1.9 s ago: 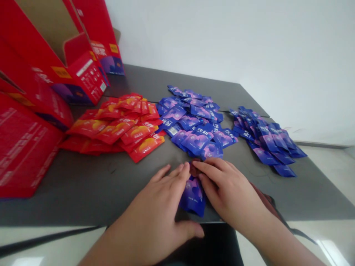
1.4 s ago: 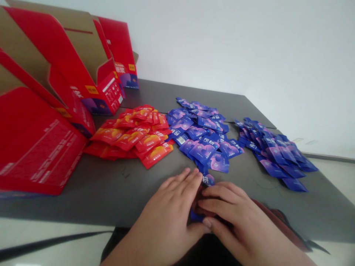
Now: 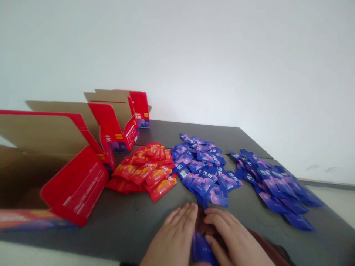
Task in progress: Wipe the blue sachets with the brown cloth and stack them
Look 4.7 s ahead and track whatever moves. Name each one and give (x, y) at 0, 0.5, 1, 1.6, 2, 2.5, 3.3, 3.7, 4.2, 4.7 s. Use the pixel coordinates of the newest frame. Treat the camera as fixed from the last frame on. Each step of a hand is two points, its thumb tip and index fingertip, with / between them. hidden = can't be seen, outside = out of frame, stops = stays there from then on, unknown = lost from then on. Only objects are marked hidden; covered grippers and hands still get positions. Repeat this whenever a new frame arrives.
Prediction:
brown cloth: (250, 240) (255, 245) (251, 246) (248, 262) (254, 247) (246, 260) (238, 231) (236, 234) (249, 243) (241, 263)
blue sachet: (203, 240) (204, 238) (203, 237) (203, 230) (205, 236) (203, 228) (192, 218) (195, 230) (197, 235) (202, 228)
left hand: (199, 262)/(200, 209) (197, 263)/(197, 208) (199, 258)/(196, 204) (203, 257)/(197, 207) (201, 258)/(197, 208) (203, 260)/(196, 207) (190, 231)/(198, 210) (200, 251)/(192, 206) outside/(195, 205) (199, 262)/(197, 208)
right hand: (213, 236)/(201, 224) (212, 238)/(200, 226) (204, 232)/(198, 238) (218, 260)/(209, 264) (211, 218)/(206, 221) (210, 256)/outside (223, 209)/(221, 206) (215, 219)/(211, 212) (202, 229)/(201, 236) (203, 262)/outside

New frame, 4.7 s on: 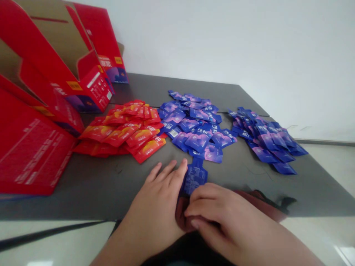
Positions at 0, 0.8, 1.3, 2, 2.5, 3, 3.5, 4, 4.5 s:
brown cloth: (236, 211) (247, 192) (246, 204) stops
blue sachet: (194, 183) (163, 171) (301, 125) (277, 136) (277, 136) (280, 135) hidden hidden hidden
blue sachet: (211, 153) (211, 153) (211, 153) (211, 153) (211, 153) (211, 153) (209, 156) (194, 169) (178, 156)
left hand: (190, 208)/(189, 165) (166, 179)/(171, 163) (235, 196)/(225, 165) (234, 197)/(226, 171) (236, 197)/(227, 172) (235, 197)/(226, 174) (234, 194)/(222, 157) (192, 178)/(189, 170) (178, 163)/(168, 163)
right hand: (195, 212)/(192, 224) (205, 164)/(196, 163) (286, 132)/(292, 110) (270, 134)/(270, 125) (264, 167)/(271, 134) (237, 146)/(223, 130) (231, 142)/(218, 133) (210, 177)/(199, 149) (202, 147)/(196, 142)

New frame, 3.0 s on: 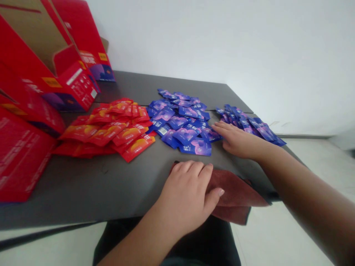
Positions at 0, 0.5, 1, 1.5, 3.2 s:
blue sachet: (197, 148) (196, 152) (183, 165) (167, 153) (189, 160)
left hand: (221, 188)/(213, 168) (219, 185)/(208, 151) (179, 173)/(177, 165) (166, 159)/(156, 160) (173, 180)/(178, 170)
right hand: (224, 141)/(211, 127) (218, 138)/(206, 130) (197, 171)/(185, 144) (191, 143)/(186, 139) (176, 93)/(177, 89)

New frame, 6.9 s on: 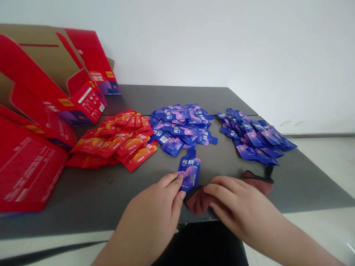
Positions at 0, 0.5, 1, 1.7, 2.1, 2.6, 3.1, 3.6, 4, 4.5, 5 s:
brown cloth: (227, 196) (234, 183) (231, 189) (221, 190) (230, 189) (234, 184) (234, 184) (240, 174) (234, 178) (239, 189) (228, 201)
blue sachet: (188, 173) (197, 180) (194, 183) (196, 191) (196, 190) (197, 190) (195, 192) (198, 181) (192, 191) stops
left hand: (179, 190)/(185, 180) (206, 207)/(208, 183) (201, 212)/(191, 165) (202, 216)/(185, 163) (201, 216)/(189, 165) (200, 203)/(188, 166) (197, 208)/(186, 164) (203, 200)/(207, 178) (192, 194)/(186, 167) (205, 232)/(190, 167) (203, 223)/(187, 162)
right hand: (213, 200)/(203, 194) (219, 176)/(215, 166) (194, 212)/(187, 216) (203, 191)/(190, 189) (200, 197)/(192, 203) (207, 172)/(200, 169) (198, 191)/(192, 194) (213, 158)/(211, 154) (212, 166)/(207, 159) (197, 181)/(194, 185) (200, 202)/(191, 202)

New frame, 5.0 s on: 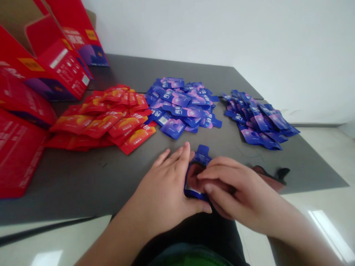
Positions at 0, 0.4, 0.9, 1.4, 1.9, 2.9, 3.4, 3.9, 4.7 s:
brown cloth: (236, 185) (238, 181) (236, 171) (237, 174) (232, 188) (244, 172) (249, 182) (247, 181) (230, 181)
blue sachet: (197, 175) (196, 177) (197, 177) (196, 179) (197, 178) (161, 160) (268, 124) (267, 110) hidden
left hand: (206, 205)/(191, 146) (205, 193)/(194, 150) (198, 192)/(194, 148) (198, 193)/(194, 148) (199, 192)/(195, 150) (166, 165)/(169, 153) (229, 168)/(230, 143) (231, 170)/(229, 150) (195, 143)/(191, 132)
right hand: (207, 186)/(197, 187) (201, 179)/(195, 184) (210, 163)/(202, 159) (202, 169)/(196, 168) (210, 188)/(199, 179) (209, 146)/(207, 129) (266, 122)/(267, 96) (269, 108)/(257, 96) (220, 170)/(209, 147)

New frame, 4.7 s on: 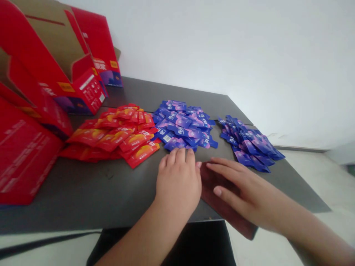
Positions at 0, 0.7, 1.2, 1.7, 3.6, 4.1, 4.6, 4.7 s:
brown cloth: (225, 198) (232, 186) (230, 189) (222, 194) (222, 186) stops
blue sachet: (176, 147) (178, 168) (185, 179) (182, 176) (183, 183) stops
left hand: (195, 161)/(192, 150) (187, 180)/(186, 168) (198, 194)/(178, 157) (197, 199)/(179, 156) unknown
right hand: (217, 187)/(207, 166) (215, 179)/(212, 166) (203, 172)/(195, 171) (184, 189)/(183, 195) (184, 168)/(184, 169) (184, 168)/(183, 170) (183, 172)/(177, 160) (183, 173)/(177, 158)

